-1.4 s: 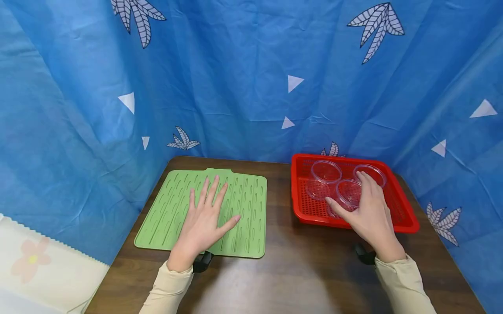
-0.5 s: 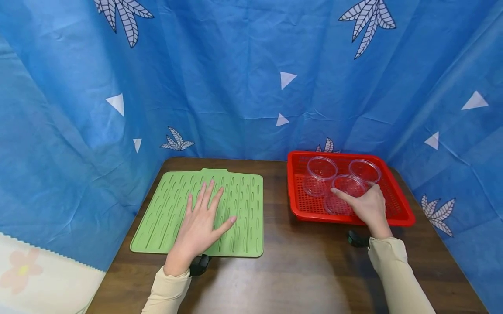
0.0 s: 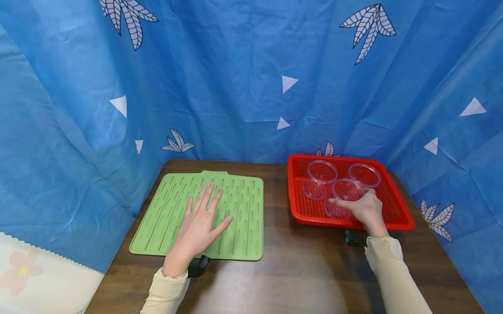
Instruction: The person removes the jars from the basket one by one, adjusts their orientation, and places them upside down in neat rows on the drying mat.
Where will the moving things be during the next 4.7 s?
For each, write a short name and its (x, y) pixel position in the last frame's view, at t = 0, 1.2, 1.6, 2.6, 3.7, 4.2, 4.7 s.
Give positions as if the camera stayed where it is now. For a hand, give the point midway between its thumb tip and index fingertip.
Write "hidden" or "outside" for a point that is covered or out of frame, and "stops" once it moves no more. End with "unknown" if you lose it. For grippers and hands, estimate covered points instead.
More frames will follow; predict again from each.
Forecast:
clear plastic jar: (343, 197) (349, 193) (354, 184) (321, 179) (290, 183) stops
left hand: (226, 204) (223, 200) (224, 196) (239, 188) (266, 189) (273, 188) (274, 187)
right hand: (353, 197) (359, 192) (360, 183) (324, 177) (278, 184) (270, 186) (272, 184)

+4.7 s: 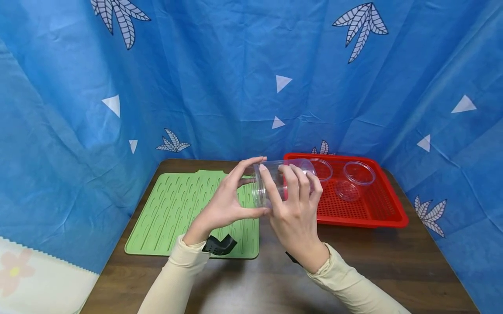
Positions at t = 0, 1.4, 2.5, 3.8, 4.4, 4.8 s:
clear plastic jar: (283, 183) (281, 189) (270, 181) (216, 161) (184, 171) (173, 175)
left hand: (268, 185) (263, 190) (247, 185) (160, 230) (156, 235) (155, 236)
right hand: (265, 181) (302, 179) (289, 173) (216, 154) (181, 164) (166, 169)

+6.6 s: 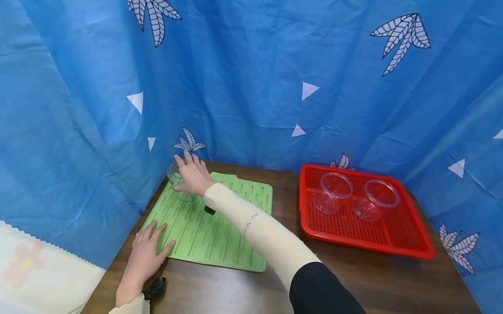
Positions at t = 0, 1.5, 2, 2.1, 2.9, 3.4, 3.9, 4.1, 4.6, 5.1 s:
clear plastic jar: (332, 193) (332, 193) (332, 193) (332, 193) (332, 193) (332, 193) (332, 193) (335, 191) (335, 191) (339, 182)
right hand: (170, 171) (249, 132) (306, 122) (314, 122) (350, 145) (349, 168) (342, 182) (340, 186) (341, 188) (344, 180)

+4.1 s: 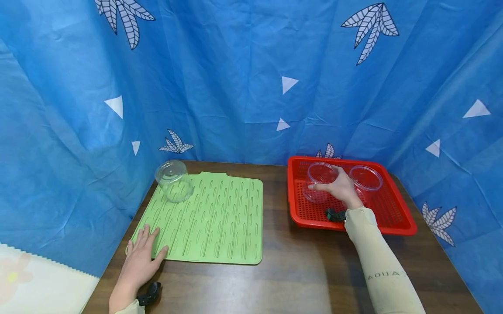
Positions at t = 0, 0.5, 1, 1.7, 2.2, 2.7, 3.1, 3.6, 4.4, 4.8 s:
clear plastic jar: (319, 181) (319, 181) (322, 172) (328, 157) (323, 147) (313, 151) (306, 154) (293, 158) (284, 162) (280, 163)
left hand: (160, 239) (160, 239) (160, 239) (160, 238) (162, 213) (187, 182) (207, 166) (234, 152) (267, 156) (265, 157)
right hand: (325, 176) (326, 178) (328, 170) (332, 154) (323, 146) (312, 147) (300, 149) (278, 151) (259, 151) (257, 153)

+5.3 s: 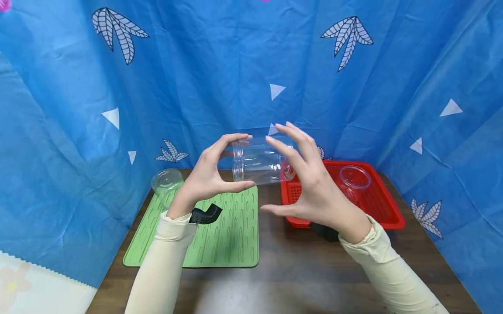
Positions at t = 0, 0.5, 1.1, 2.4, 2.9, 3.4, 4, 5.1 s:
clear plastic jar: (265, 160) (264, 164) (264, 166) (235, 171) (227, 175) (214, 181) (208, 185) (202, 186)
left hand: (251, 160) (249, 165) (249, 164) (194, 217) (157, 239) (156, 244) (158, 247) (160, 245)
right hand: (264, 176) (284, 161) (283, 162) (240, 165) (226, 170) (212, 175) (201, 178) (193, 179)

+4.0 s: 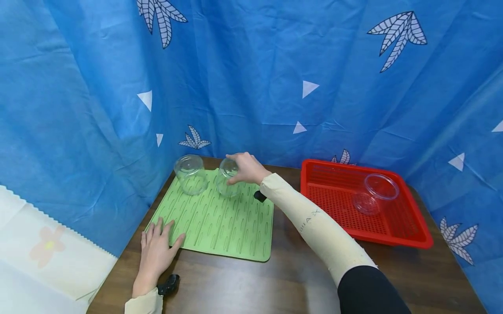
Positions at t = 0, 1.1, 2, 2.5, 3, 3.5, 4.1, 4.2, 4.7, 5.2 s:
right hand: (223, 170) (215, 169) (219, 165) (233, 153) (273, 140) (336, 131) (386, 156) (390, 161) (394, 181) (388, 195)

